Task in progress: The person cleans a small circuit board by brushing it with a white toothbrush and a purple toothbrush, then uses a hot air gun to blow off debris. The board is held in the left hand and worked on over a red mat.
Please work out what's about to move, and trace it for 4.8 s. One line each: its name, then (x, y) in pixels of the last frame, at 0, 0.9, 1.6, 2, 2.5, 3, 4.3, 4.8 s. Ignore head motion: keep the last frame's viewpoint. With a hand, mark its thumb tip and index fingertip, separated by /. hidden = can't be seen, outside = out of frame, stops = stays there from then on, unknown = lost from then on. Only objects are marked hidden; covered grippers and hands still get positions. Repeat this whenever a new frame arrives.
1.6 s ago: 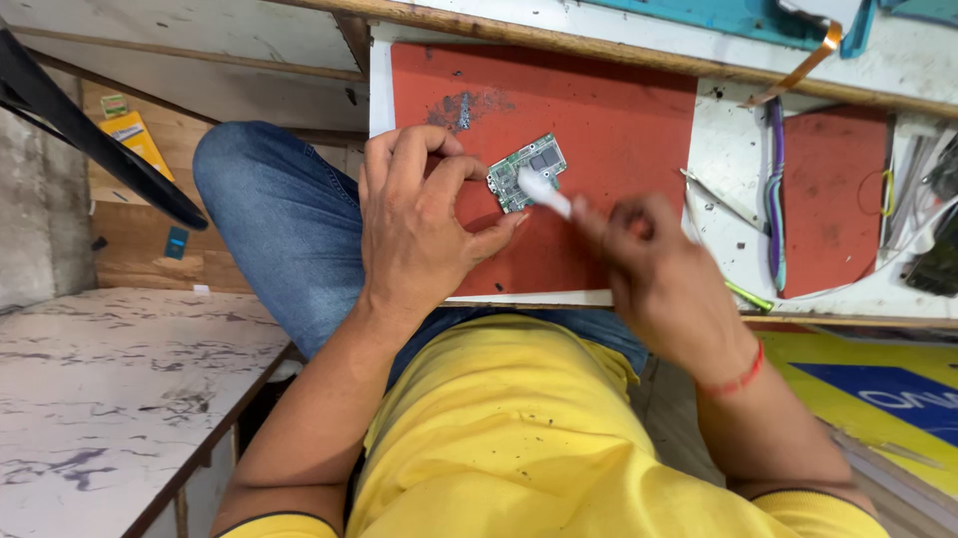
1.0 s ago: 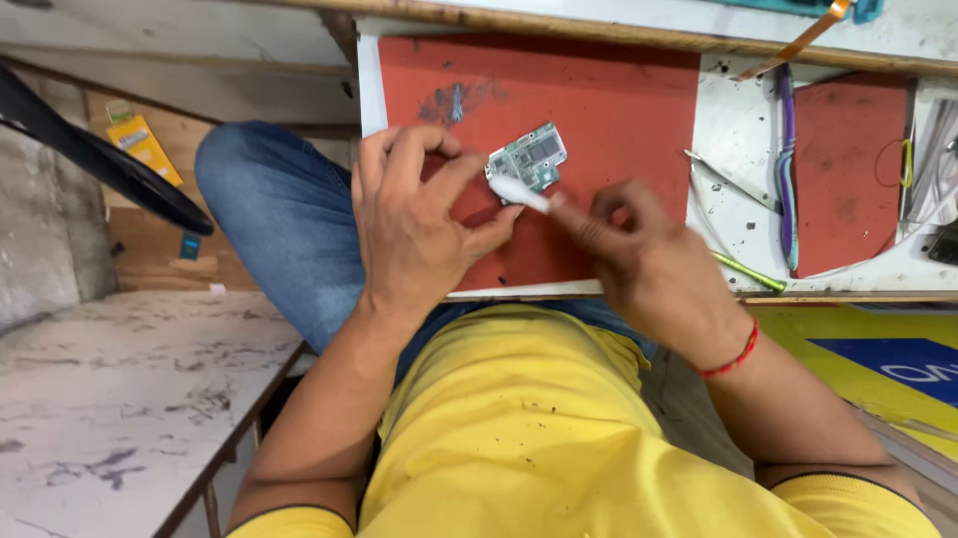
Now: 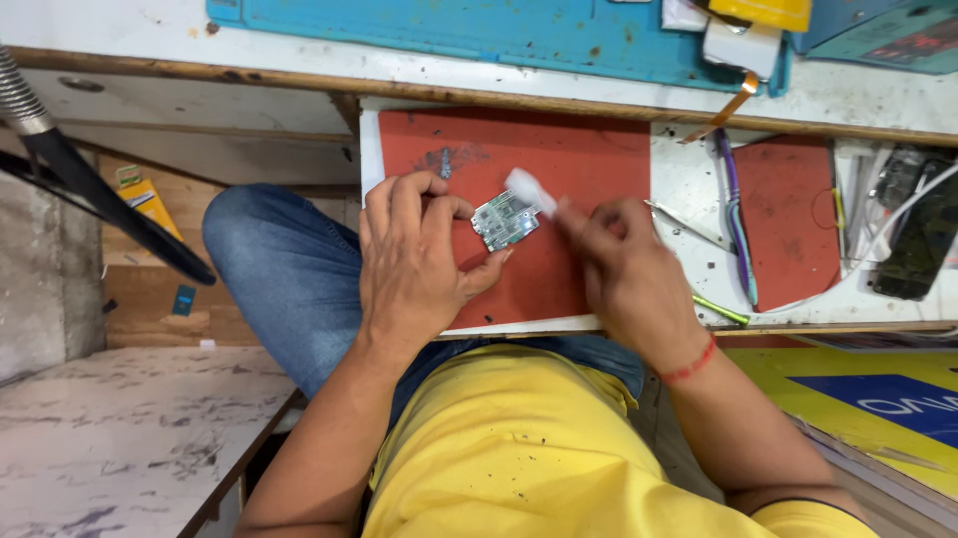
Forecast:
small green circuit board: (504, 221) (499, 212) (499, 214) (501, 213) (500, 213) (497, 204) (524, 213) (504, 211)
white toothbrush: (551, 209) (524, 235) (528, 227) (516, 253) (534, 255) (528, 243) (578, 214) (545, 197)
left hand: (498, 258)/(465, 217) (497, 258)/(453, 218) (499, 257)/(452, 220) (501, 259)/(457, 219) (499, 256)/(446, 198) (493, 246)/(453, 213) (524, 254)/(486, 211) (504, 251)/(472, 219)
right hand: (592, 261)/(558, 216) (572, 276)/(526, 232) (580, 273)/(534, 227) (570, 290)/(525, 248) (567, 270)/(528, 235) (591, 286)/(539, 245) (598, 262)/(585, 220) (590, 246)/(550, 204)

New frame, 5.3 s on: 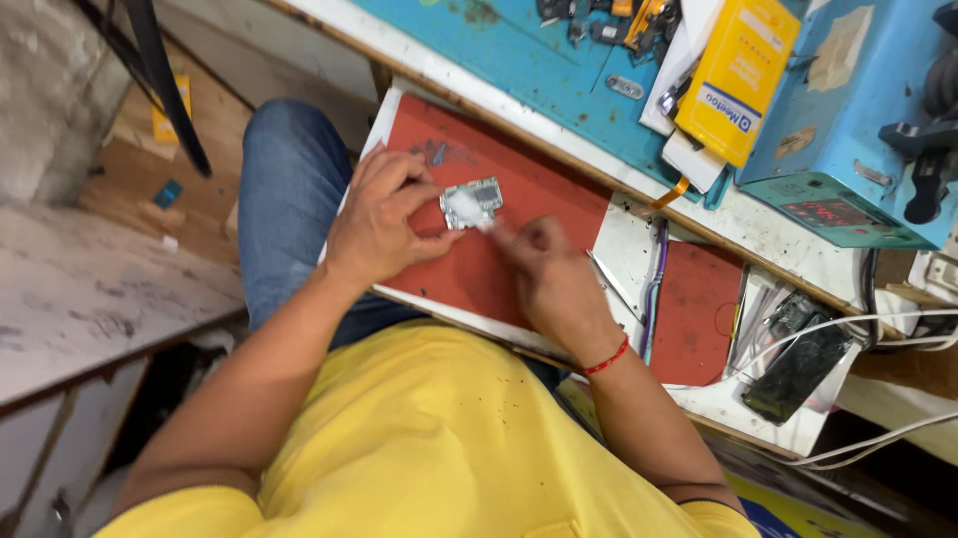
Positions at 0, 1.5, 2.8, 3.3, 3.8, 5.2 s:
small green circuit board: (470, 203) (481, 185) (481, 202) (484, 199) stops
white toothbrush: (489, 224) (488, 225) (528, 209) (529, 208) (506, 223) (497, 222)
left hand: (452, 236)/(439, 194) (459, 223)/(453, 183) (465, 235)/(445, 200) (466, 233)/(450, 195) (467, 228)/(454, 183) (461, 228)/(456, 185)
right hand: (517, 260)/(494, 225) (520, 271)/(507, 213) (535, 267)/(517, 219) (535, 270)/(518, 218) (530, 276)/(510, 230) (530, 274)/(505, 223)

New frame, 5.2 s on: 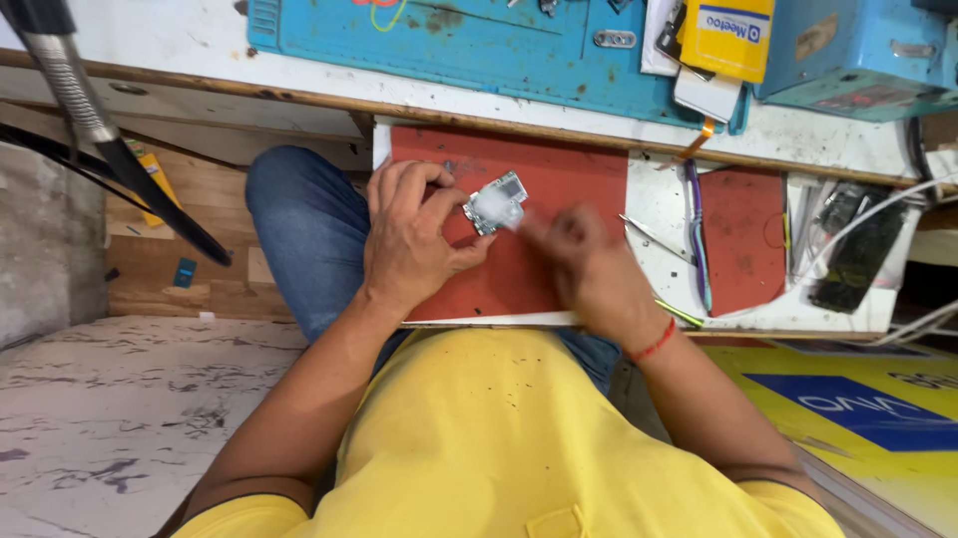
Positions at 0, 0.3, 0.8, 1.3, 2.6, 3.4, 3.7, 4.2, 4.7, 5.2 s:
white toothbrush: (515, 221) (504, 237) (512, 218) (504, 205) (540, 213) (485, 227) (498, 244) (475, 262) (462, 224) (452, 221)
left hand: (484, 240)/(465, 202) (482, 240)/(461, 203) (487, 236)/(461, 194) (482, 239)/(461, 193) (489, 234)/(467, 196) (499, 247)/(499, 223) (482, 246)/(501, 268) (468, 273)/(483, 243) (443, 245)/(464, 218) (455, 243)/(459, 225)
right hand: (564, 259)/(524, 220) (557, 260)/(519, 222) (561, 249)/(525, 207) (539, 244)/(511, 204) (562, 251)/(538, 216) (508, 272)/(511, 219) (524, 242)/(527, 182) (541, 223)/(527, 175) (515, 230)/(517, 176) (513, 234)/(517, 174)

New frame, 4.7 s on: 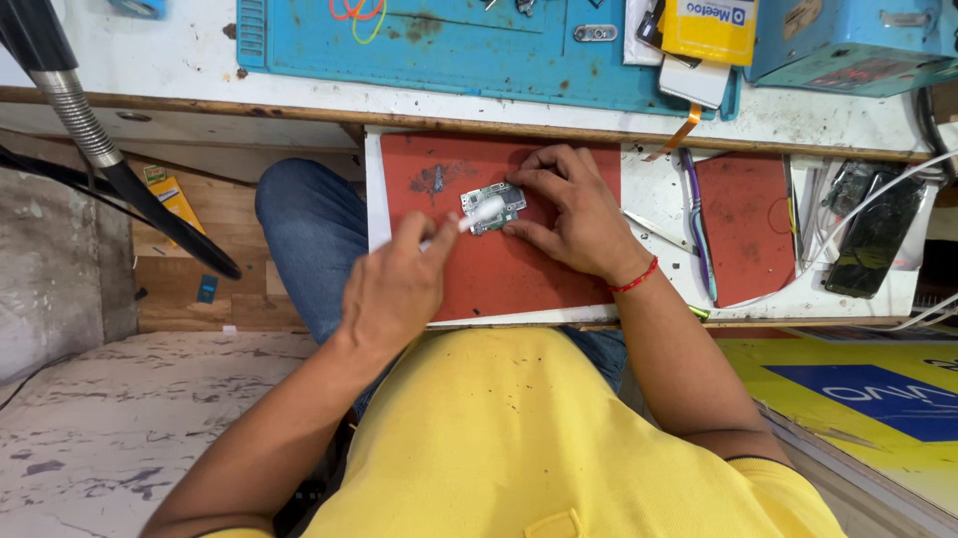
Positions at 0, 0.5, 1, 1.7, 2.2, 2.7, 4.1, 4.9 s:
small green circuit board: (493, 206) (492, 204) (481, 209) (490, 230) (499, 216) (499, 216) (492, 202) (499, 196)
white toothbrush: (460, 226) (449, 223) (456, 347) hidden hidden hidden hidden hidden
purple toothbrush: (698, 223) (698, 223) (698, 223) (698, 223) (698, 223) (687, 223) (502, 228) (508, 213)
left hand: (441, 247)/(461, 219) (453, 244)/(456, 227) (441, 363)/(456, 349) (376, 393)/(382, 384) (375, 395)/(372, 386) (439, 308)/(420, 291) (488, 237)/(470, 192) (487, 236)/(469, 199)
right hand: (513, 229)/(512, 176) (511, 234)/(512, 173) (546, 321)/(527, 307) (519, 249)/(521, 233) (491, 351)/(495, 335) (665, 224)/(684, 204) (532, 261)/(501, 219) (541, 257)/(506, 212)

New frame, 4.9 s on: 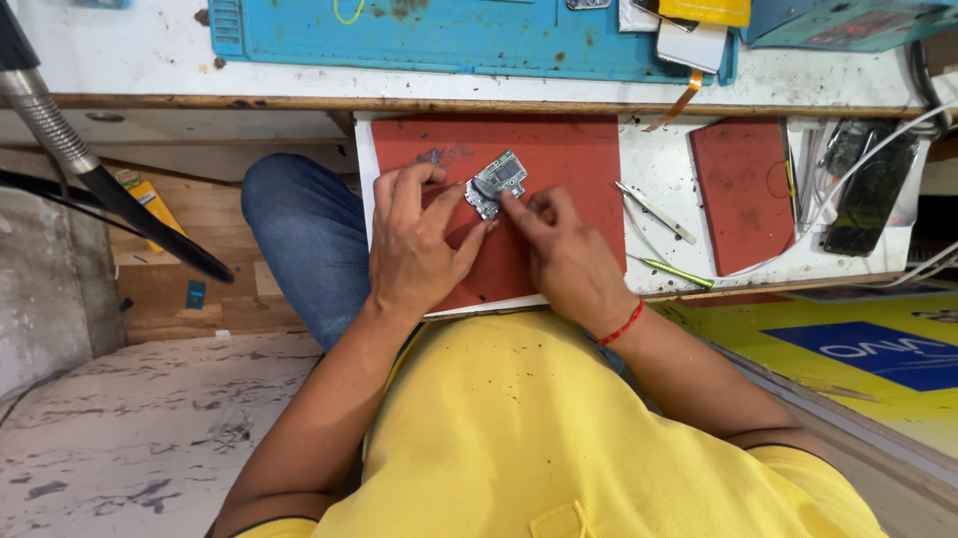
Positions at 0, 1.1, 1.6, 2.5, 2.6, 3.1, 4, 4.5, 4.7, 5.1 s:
small green circuit board: (495, 184) (487, 192) (487, 187) (489, 188) (495, 191) (489, 197) (492, 194) (496, 199) (521, 213) (535, 231)
purple toothbrush: (504, 200) (530, 170) (511, 187) (515, 190) (515, 213) (523, 172) (525, 173) (585, 189) (603, 197) (604, 215)
left hand: (484, 225)/(463, 188) (484, 224)/(458, 196) (483, 225)/(458, 195) (485, 228)/(462, 192) (486, 229)/(461, 192) (484, 228)/(459, 192) (486, 225)/(460, 194) (495, 234)/(477, 190) (508, 249)/(501, 181) (513, 272)/(513, 188)
right hand: (540, 243)/(503, 199) (560, 213)/(530, 166) (549, 227)/(509, 184) (553, 244)/(513, 202) (554, 245)/(513, 205) (552, 216)/(524, 172) (557, 216)/(527, 172) (564, 204)/(571, 176) (566, 212)/(565, 192) (581, 231)/(570, 204)

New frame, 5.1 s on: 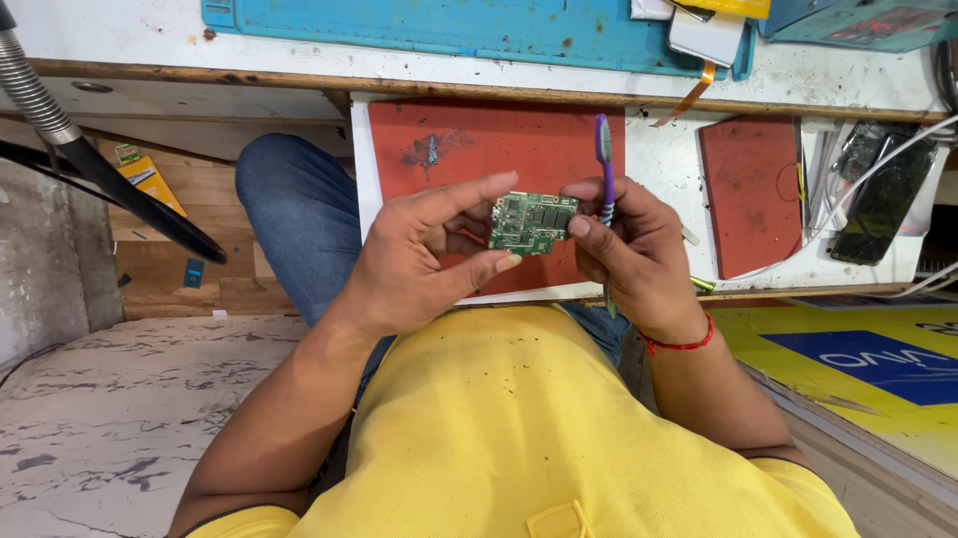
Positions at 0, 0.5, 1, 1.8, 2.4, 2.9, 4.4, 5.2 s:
small green circuit board: (533, 223) (509, 177) (496, 180) (503, 175) (501, 172) (505, 173) (498, 182) (505, 173)
purple toothbrush: (606, 209) (567, 178) (526, 166) (506, 191) (502, 184) (494, 198) (534, 163) (505, 194)
left hand: (508, 265)/(511, 177) (504, 219)/(483, 159) (492, 219)/(473, 169) (490, 216)/(470, 170) stops
right hand: (581, 225)/(571, 196) (568, 198)/(559, 151) (547, 218)/(527, 159) (552, 226)/(512, 177) (549, 234)/(505, 178) (539, 234)/(497, 184) (566, 213)/(536, 156) (560, 237)/(508, 187)

